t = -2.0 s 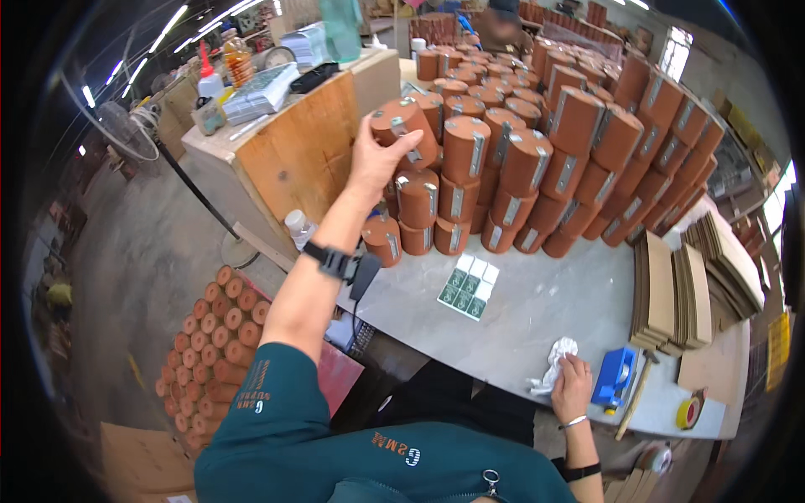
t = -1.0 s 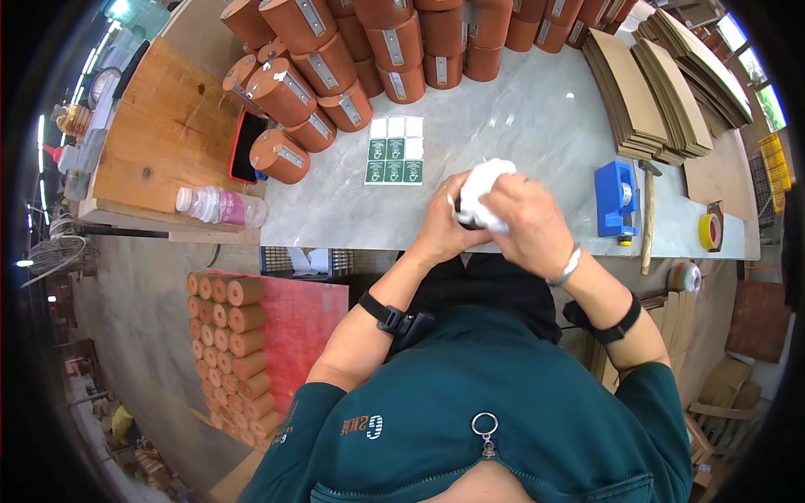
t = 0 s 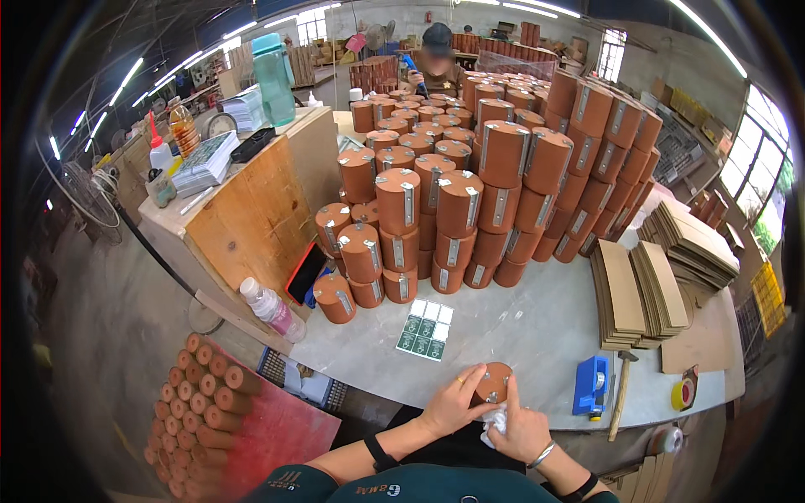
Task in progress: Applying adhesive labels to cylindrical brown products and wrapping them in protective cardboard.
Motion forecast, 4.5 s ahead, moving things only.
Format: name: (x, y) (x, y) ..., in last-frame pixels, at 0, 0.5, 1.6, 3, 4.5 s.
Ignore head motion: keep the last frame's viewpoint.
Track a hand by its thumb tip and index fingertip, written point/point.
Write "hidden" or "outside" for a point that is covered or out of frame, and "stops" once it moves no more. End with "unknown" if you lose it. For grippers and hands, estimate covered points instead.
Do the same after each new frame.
left hand: (494, 405)/(482, 365) (487, 408)/(507, 393) (487, 390)/(494, 383) (496, 385)/(492, 353) (486, 400)/(484, 349)
right hand: (490, 430)/(518, 376) (492, 429)/(520, 376) (489, 424)/(512, 374) (504, 415)/(518, 368) (492, 427)/(491, 414)

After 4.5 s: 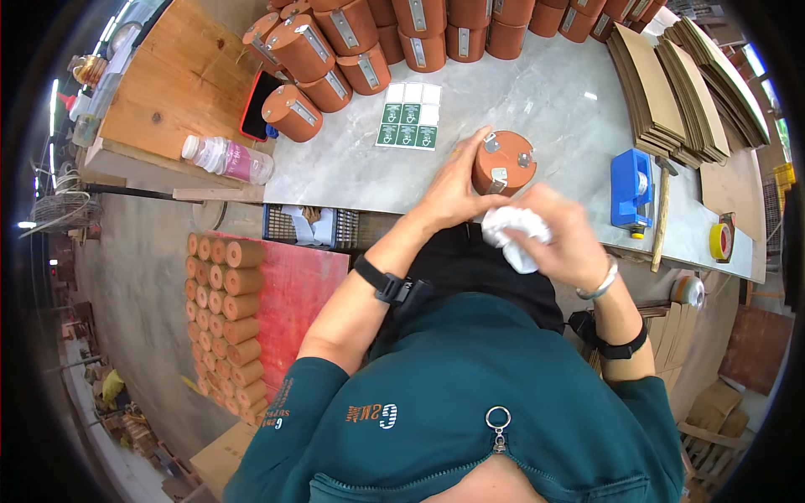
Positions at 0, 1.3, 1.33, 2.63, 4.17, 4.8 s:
brown cylinder with metal strips: (503, 163) (512, 159) (514, 161) (490, 152) (477, 170) (475, 174)
white cloth: (514, 234) (565, 186) (568, 181) (504, 211) (567, 177) (567, 177)
left hand: (503, 199)/(488, 130) (524, 194)/(499, 130) (524, 183)/(501, 129) (428, 118)/(500, 128) (429, 138)/(465, 134) (454, 147)/(474, 136)
right hand: (514, 236)/(511, 216) (553, 195)/(566, 168) (554, 187)/(569, 160) (527, 223)/(516, 195) (502, 179)/(501, 155) (481, 196)/(508, 145)

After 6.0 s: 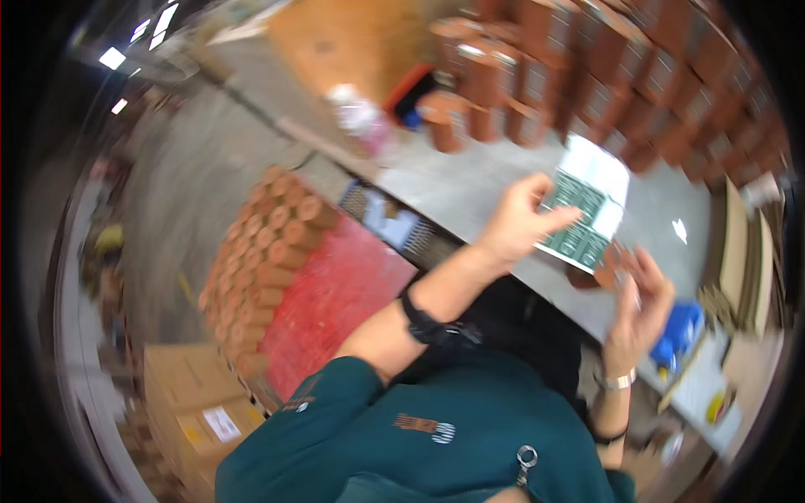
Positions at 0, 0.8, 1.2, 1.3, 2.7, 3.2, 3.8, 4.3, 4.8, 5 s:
brown cylinder with metal strips: (601, 270) (601, 270) (601, 270) (601, 270) (601, 270) (601, 270) (601, 270) (601, 270) (601, 270) (620, 266)
sheet of green labels: (582, 204) (595, 257) (592, 251) (589, 257) (560, 259) (562, 202) (521, 184) stops
green adhesive label: (587, 201) (603, 257) (602, 254) (602, 258) (580, 260) (637, 236) (585, 248) (569, 282) (618, 305) (619, 307)
left hand: (575, 216)/(564, 207) (575, 270)/(585, 262) (579, 275)/(588, 262) (578, 280)/(588, 266) (568, 274)/(572, 266) (537, 210)/(539, 203) (581, 254)/(571, 262) (559, 276)/(551, 286) (570, 295)/(572, 220) (598, 292)/(604, 228)
right hand: (625, 282)/(643, 266) (619, 275)/(630, 268) (612, 276)/(633, 262) (593, 285)/(605, 272) (581, 281)/(585, 274) (643, 248)/(639, 241) (589, 263)/(593, 259) (577, 290)/(590, 287) (622, 307)/(620, 316) (624, 307)/(621, 317)

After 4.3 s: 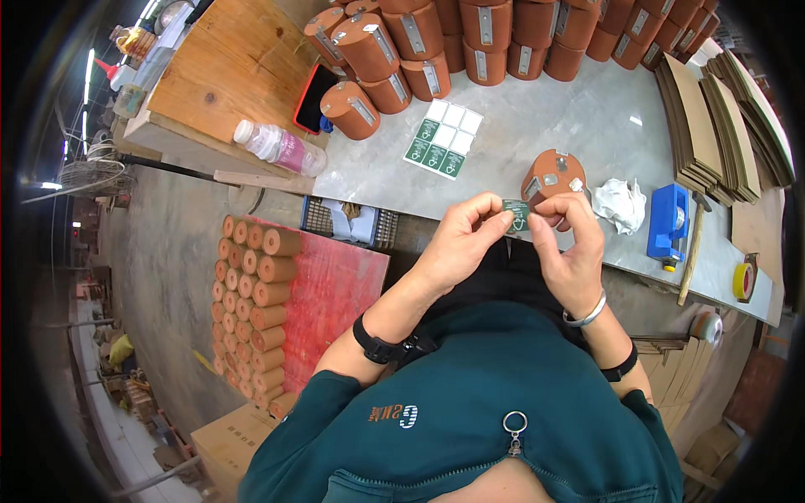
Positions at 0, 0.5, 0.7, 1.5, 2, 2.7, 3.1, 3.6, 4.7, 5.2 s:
brown cylinder with metal strips: (553, 180) (553, 180) (561, 178) (556, 193) (554, 194) (552, 195) (552, 196) (562, 200) (515, 215) (516, 212)
green adhesive label: (516, 216) (584, 219) (586, 220) (557, 196) (555, 196) (551, 197) (552, 198) (558, 202) (518, 211) (526, 209)
left hand: (510, 213)/(506, 226) (536, 227)/(508, 152) (565, 212)/(547, 147) (525, 149)/(551, 167) (523, 149)/(551, 168) (523, 150)/(549, 172) (521, 150)/(552, 171) (559, 182)/(559, 175) (506, 216)/(521, 205) (513, 218)/(525, 186)
right hand: (532, 221)/(544, 212) (593, 219)/(595, 229) (596, 218)/(597, 229) (569, 185)/(568, 203) (565, 186)/(566, 204) (563, 189)/(565, 206) (563, 190)/(567, 207) (573, 194)/(584, 189) (687, 147)/(709, 151) (714, 148)/(733, 152)

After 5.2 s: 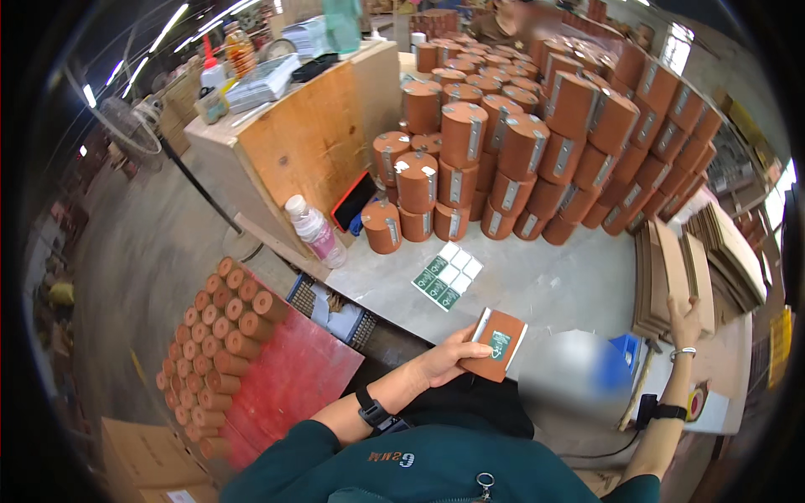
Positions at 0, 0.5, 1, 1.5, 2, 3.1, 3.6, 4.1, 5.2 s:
brown cylinder with metal strips: (494, 345) (489, 356) (486, 343) (488, 341) (480, 322) (509, 310) (507, 310) (508, 309) (502, 342)
green adhesive label: (499, 345) (486, 360) (482, 343) (489, 339) (487, 331) hidden hidden hidden hidden
brown cardboard strip: (673, 270) (681, 265) (682, 277) (519, 320) (504, 318) (498, 328) (503, 307) (503, 304) (501, 332)
left hand: (489, 349)/(502, 327) (480, 362)/(498, 344) (479, 350)/(498, 326) (483, 337)/(497, 333) (486, 329)/(483, 304) (499, 332)/(507, 286) (513, 306)/(508, 284) (507, 288)/(512, 288) (500, 325)/(508, 327)
right hand: (672, 299)/(692, 299) (660, 309)/(684, 312) (664, 305)/(686, 309) (508, 397)/(531, 359) (513, 384)/(515, 360) (514, 386)/(514, 362) (528, 349)/(530, 341) (523, 311)/(530, 301) (521, 328)/(524, 324)

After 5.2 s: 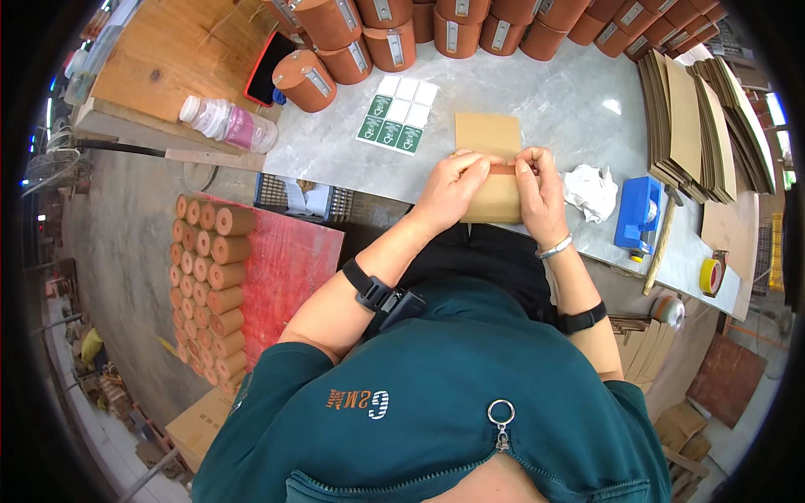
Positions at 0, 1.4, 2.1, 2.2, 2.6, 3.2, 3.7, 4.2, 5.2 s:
brown cylinder with metal strips: (494, 186) (493, 146) (512, 176) (512, 179) (504, 182) (503, 180) (518, 189) (520, 168) (490, 185)
brown cardboard strip: (491, 174) (493, 146) (509, 195) (508, 203) (501, 205) (500, 202) (518, 193) (520, 168) (486, 194)
left hand: (487, 165)/(498, 165) (488, 152)/(487, 150) (520, 214)/(507, 152) (515, 220)/(501, 148) (509, 220)/(495, 156) (509, 217)/(499, 151) (504, 192)/(537, 181) (524, 210)/(511, 128) (497, 225)/(487, 157)
right hand: (515, 166)/(519, 160) (478, 131)/(491, 130) (501, 201)/(521, 145) (490, 214)/(519, 145) (484, 216)/(510, 154) (486, 209)/(515, 155) (549, 185)/(525, 178) (519, 202)/(537, 153) (489, 221)/(516, 168)

